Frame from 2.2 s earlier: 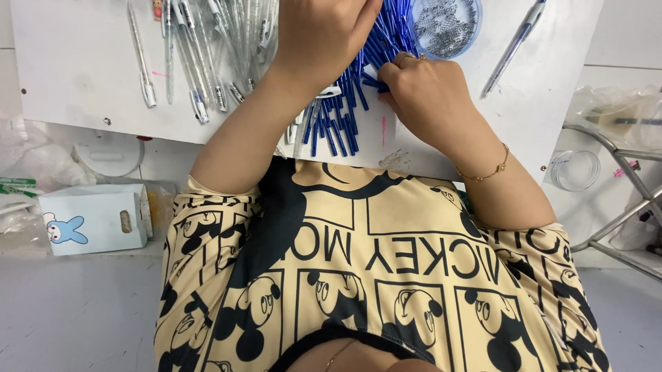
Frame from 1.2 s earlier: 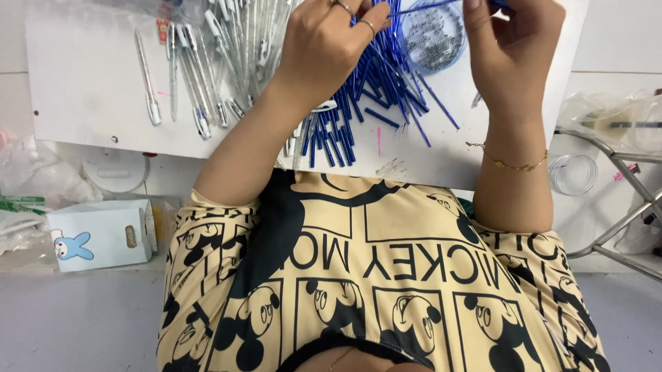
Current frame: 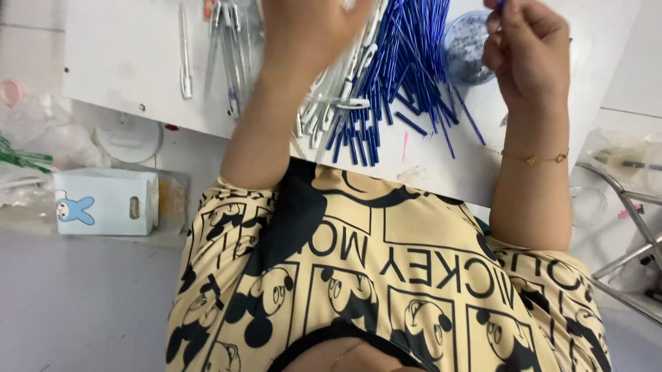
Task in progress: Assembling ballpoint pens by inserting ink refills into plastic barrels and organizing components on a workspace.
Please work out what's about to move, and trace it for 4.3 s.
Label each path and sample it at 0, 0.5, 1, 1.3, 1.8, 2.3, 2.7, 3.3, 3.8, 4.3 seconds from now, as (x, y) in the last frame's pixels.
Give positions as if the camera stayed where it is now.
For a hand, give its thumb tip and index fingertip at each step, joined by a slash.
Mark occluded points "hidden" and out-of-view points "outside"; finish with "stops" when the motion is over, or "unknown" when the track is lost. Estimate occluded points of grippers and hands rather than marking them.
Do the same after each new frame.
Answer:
short blue plastic tube: (501, 5) hidden hidden hidden (556, 32) (548, 36) (494, 48) hidden hidden hidden
thin blue ink refill: hidden (517, 3) (509, 3) (483, 9) (476, 10) (475, 16) (450, 38) hidden hidden hidden
clear pen barrel with white clip: hidden hidden hidden outside outside outside (423, 31) (428, 30) outside outside
right hand: outside/(491, 11) outside/(502, 13) outside/(508, 19) (529, 7)/(511, 29) (522, 8)/(504, 27) (513, 11)/(498, 35) (473, 35)/(466, 43) (455, 87)/outside (474, 67)/outside (441, 61)/(458, 30)

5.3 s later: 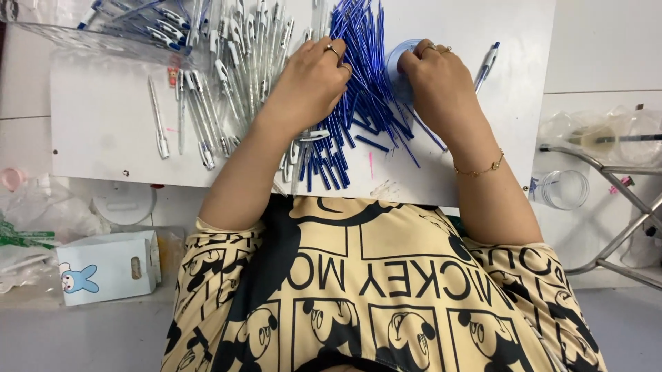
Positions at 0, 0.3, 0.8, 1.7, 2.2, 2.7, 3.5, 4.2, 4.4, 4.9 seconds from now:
thin blue ink refill: hidden hidden hidden (351, 37) (375, 43) (375, 41) (372, 50) (394, 29) (399, 41) (412, 68)
left hand: (338, 83)/(338, 76) (333, 80)/(356, 68) (316, 73)/(342, 60) (350, 40)/(348, 38) (350, 42)/(353, 44) (352, 43)/(354, 41) (354, 46)/(359, 44) (360, 40)/(355, 12) (355, 56)/(358, 46) (349, 80)/(333, 66)
right hand: (433, 75)/(408, 69) (434, 74)/(407, 66) (436, 69)/(406, 60) (393, 57)/(385, 48) (460, 26)/(428, 22) (445, 34)/(413, 31) (411, 44)/(394, 42) (440, 25)/(429, 28) outside/(511, 22) (429, 53)/(423, 66)

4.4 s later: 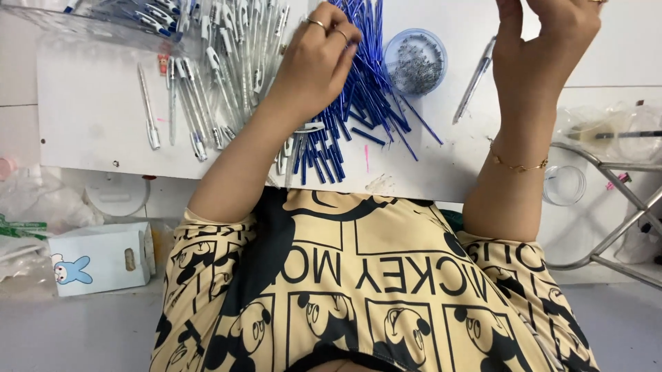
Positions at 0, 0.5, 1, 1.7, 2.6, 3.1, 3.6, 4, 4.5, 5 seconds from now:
thin blue ink refill: (399, 32) (411, 59) (411, 56) (406, 60) (405, 37) (418, 18) (423, 20) (430, 14) (435, 8) (423, 17)
short blue plastic tube: hidden hidden hidden hidden (356, 46) (349, 30) (356, 11) (360, 9) (365, 17) (365, 21)
left hand: (354, 47)/(357, 37) (348, 71)/(331, 56) (356, 129)/(364, 112) (348, 107)/(362, 107) (371, 57)/(366, 36) (358, 39)/(352, 29) (339, 24)/(339, 18) (345, 23)/(344, 14) (349, 30)/(350, 21) (349, 27)/(352, 23)
right hand: outside/(514, 13) (429, 44)/(423, 58) (433, 46)/(425, 57) (432, 49)/(421, 57) (457, 18)/(427, 30) (450, 21)/(432, 21) (459, 10)/(439, 22) outside/(451, 16) outside/(455, 17) (467, 7)/(447, 21)

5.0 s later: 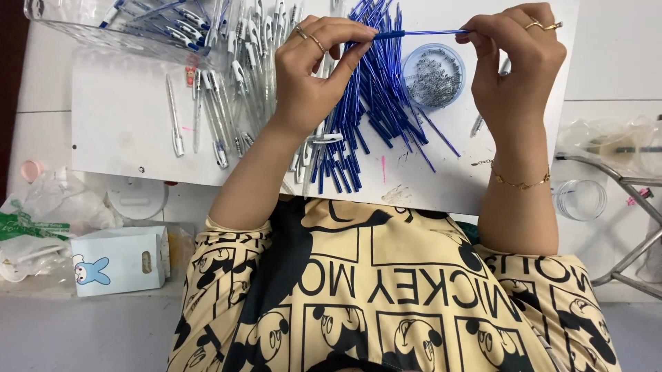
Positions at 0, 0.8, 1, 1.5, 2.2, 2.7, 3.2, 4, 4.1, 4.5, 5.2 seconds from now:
thin blue ink refill: (441, 32) (413, 58) (398, 69) (355, 30) outside (349, 3) (421, 53) (396, 62) (399, 60) (429, 66) (443, 57)
short blue plastic tube: (385, 36) (375, 61) (363, 74) (320, 48) (307, 56) (302, 64) (353, 86) (351, 81) (352, 79) (367, 85) (379, 75)
clear pen barrel with white clip: (316, 138) (316, 138) (316, 138) (316, 138) (411, 80) (497, 28) (475, 41) (445, 58) (441, 60) (425, 68) (431, 60)
left hand: (368, 42)/(372, 39) (387, 66)/(392, 49) (390, 72)/(391, 67) (349, 36)/(353, 32) (333, 27)/(335, 23) (335, 34)/(338, 29) (389, 74)/(393, 72) (385, 73)/(387, 63) (386, 72)/(388, 63) (395, 87)/(379, 78) (399, 101)/(383, 67)
right hand: (484, 23)/(464, 36) (447, 46)/(424, 55) (427, 56)/(407, 63) (442, 54)/(433, 47) (334, 126)/(330, 129) (495, 22)/(478, 28) (497, 21)/(488, 30) (470, 34)/(475, 58) (458, 36)/(458, 62) (400, 68)/(399, 73) (416, 55)/(418, 74)

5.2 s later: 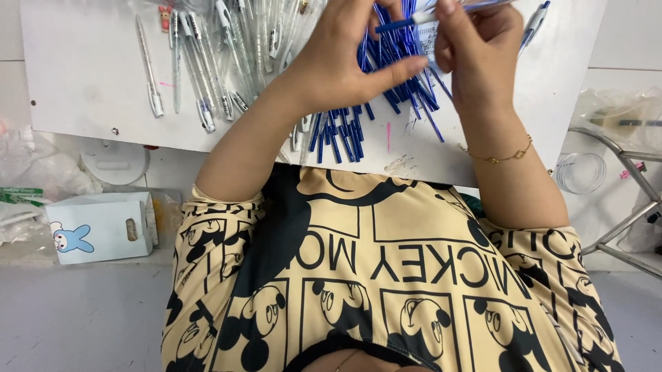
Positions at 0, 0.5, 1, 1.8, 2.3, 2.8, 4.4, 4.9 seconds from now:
thin blue ink refill: (474, 4) (489, 5) (506, 6) hidden hidden hidden hidden hidden
short blue plastic tube: (394, 26) (422, 13) hidden hidden hidden hidden hidden hidden
clear pen barrel with white clip: (468, 5) outside (503, 5) hidden hidden hidden hidden hidden
left hand: (419, 58)/(404, 14) (407, 21)/(403, 32) (415, 32)/(404, 38) outside/(310, 12) unknown
right hand: (442, 1)/(440, 26) outside/(461, 9) (429, 13)/(445, 30) (421, 21)/outside (441, 17)/(447, 21) (420, 58)/(432, 49) (419, 15)/(436, 25) (422, 14)/(433, 29)

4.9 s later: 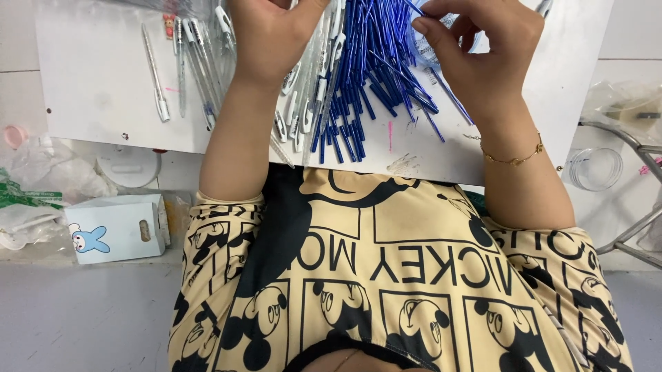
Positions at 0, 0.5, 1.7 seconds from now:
right hand: (420, 8)/(432, 23) (425, 3)/(434, 14) outside

